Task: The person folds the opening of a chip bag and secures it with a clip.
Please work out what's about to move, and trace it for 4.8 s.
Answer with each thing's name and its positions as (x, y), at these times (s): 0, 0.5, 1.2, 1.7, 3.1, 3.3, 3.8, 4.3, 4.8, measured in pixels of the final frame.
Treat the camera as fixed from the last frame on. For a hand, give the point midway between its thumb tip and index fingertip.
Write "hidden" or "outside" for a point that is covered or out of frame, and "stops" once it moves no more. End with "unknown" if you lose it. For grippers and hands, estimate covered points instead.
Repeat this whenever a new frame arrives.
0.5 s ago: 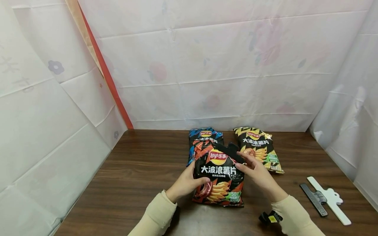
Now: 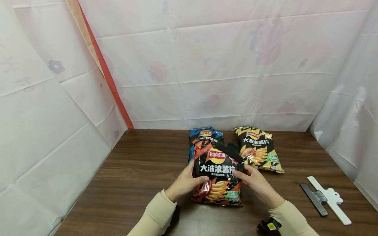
red and black chip bag: (217, 174) (213, 172) (196, 168) (182, 164) (164, 155) (163, 154) (162, 150) stops
black bag clip: (229, 151) (223, 150) (207, 146) (193, 144) (174, 135) stops
left hand: (203, 165) (197, 165) (181, 163) (166, 160) (147, 149) (146, 148) (146, 144) (147, 142) (145, 140)
right hand: (228, 169) (221, 170) (204, 165) (189, 161) (176, 163) (175, 162) (173, 158) (172, 157) (171, 154)

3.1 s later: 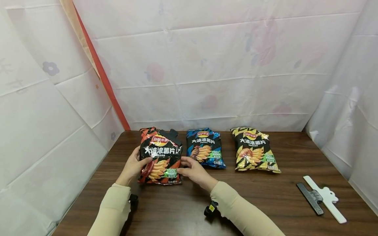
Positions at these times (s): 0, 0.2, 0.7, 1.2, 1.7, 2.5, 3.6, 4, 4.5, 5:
red and black chip bag: (161, 156) (160, 155) (159, 152) (159, 150) stops
left hand: (143, 150) (142, 149) (143, 145) (143, 143) (142, 142) (141, 141) (143, 140) (146, 137) (161, 134) (178, 139)
right hand: (173, 164) (172, 163) (170, 159) (169, 158) (168, 156) (167, 154) unknown

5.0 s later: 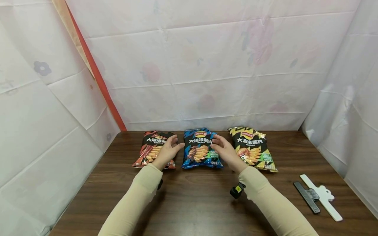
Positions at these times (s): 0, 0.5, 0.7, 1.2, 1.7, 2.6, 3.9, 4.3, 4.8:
blue and black chip bag: (201, 147) (201, 147) (201, 147) (202, 149) (201, 148) (201, 149) (202, 155) (203, 157) (204, 161)
left hand: (175, 139) (181, 145) (181, 146) (182, 147) (183, 149) (183, 150) (184, 154) (183, 156) (183, 159)
right hand: (207, 140) (212, 141) (211, 143) (212, 144) (212, 146) (212, 146) (214, 152) (215, 154) (216, 156)

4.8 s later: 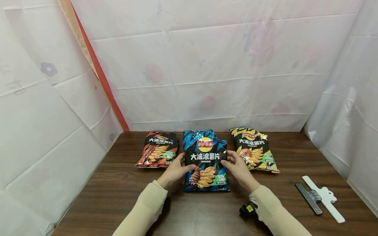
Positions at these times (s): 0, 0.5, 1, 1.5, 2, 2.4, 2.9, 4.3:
blue and black chip bag: (206, 161) (207, 165) (207, 169) stops
left hand: (185, 159) (185, 163) (185, 165) (185, 167) (185, 167) (185, 166) (183, 152) (196, 131)

